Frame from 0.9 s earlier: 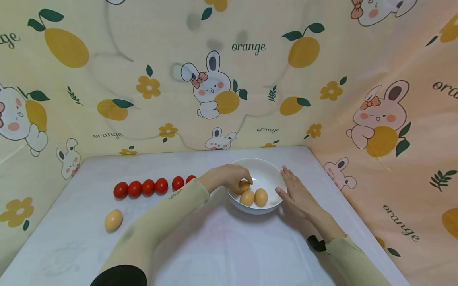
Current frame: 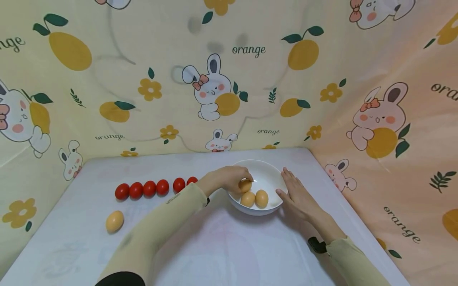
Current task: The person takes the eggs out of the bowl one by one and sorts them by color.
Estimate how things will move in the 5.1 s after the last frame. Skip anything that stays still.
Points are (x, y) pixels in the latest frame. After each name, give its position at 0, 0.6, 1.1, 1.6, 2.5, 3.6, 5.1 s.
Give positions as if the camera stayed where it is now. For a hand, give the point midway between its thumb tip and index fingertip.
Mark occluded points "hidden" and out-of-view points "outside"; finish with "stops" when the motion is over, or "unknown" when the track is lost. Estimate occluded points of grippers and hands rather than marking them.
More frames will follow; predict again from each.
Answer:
tan egg: (245, 186) (246, 179) (234, 176) (210, 181) (156, 197) (132, 218) (133, 219)
left hand: (251, 186) (252, 180) (240, 178) (215, 183) (163, 199) (141, 218) (149, 207)

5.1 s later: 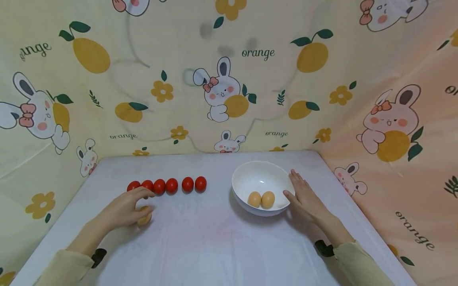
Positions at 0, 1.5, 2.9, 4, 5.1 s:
tan egg: (254, 199) (254, 199) (254, 200) (255, 196) (250, 184)
left hand: (159, 204) (231, 185) (263, 196) (263, 194) (256, 184)

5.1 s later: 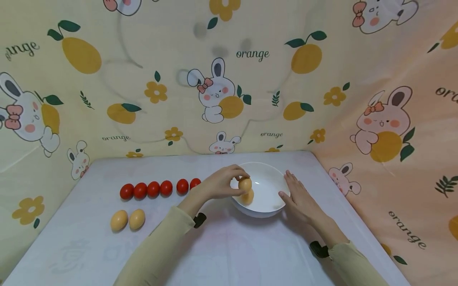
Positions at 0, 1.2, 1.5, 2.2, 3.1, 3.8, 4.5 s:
tan egg: (245, 185) (205, 191) (194, 196) (169, 207) (153, 216) (152, 217) (156, 216)
left hand: (252, 186) (212, 192) (201, 197) (176, 207) (161, 216) (159, 217) (173, 205)

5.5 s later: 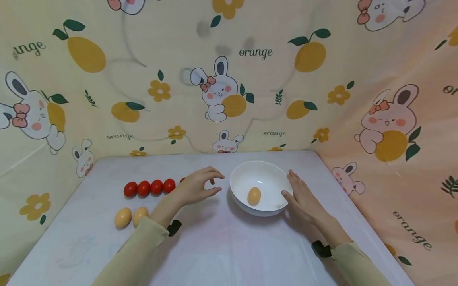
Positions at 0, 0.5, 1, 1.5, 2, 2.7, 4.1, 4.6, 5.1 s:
tan egg: (254, 196) (254, 196) (254, 196) (250, 194) (250, 194) (254, 189) (220, 183) (198, 194) (185, 204)
left hand: (227, 184) (250, 182) (261, 186) (259, 191) (259, 194) (261, 189) (228, 183) (207, 194) (194, 203)

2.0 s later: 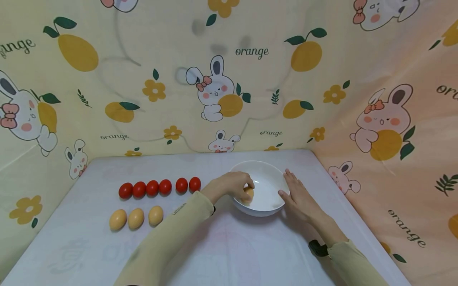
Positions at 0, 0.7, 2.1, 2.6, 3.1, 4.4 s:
tan egg: (247, 195) (251, 189) (218, 183) (195, 194) (182, 204) (170, 212)
left hand: (256, 194) (258, 189) (224, 183) (203, 194) (190, 204) (179, 211)

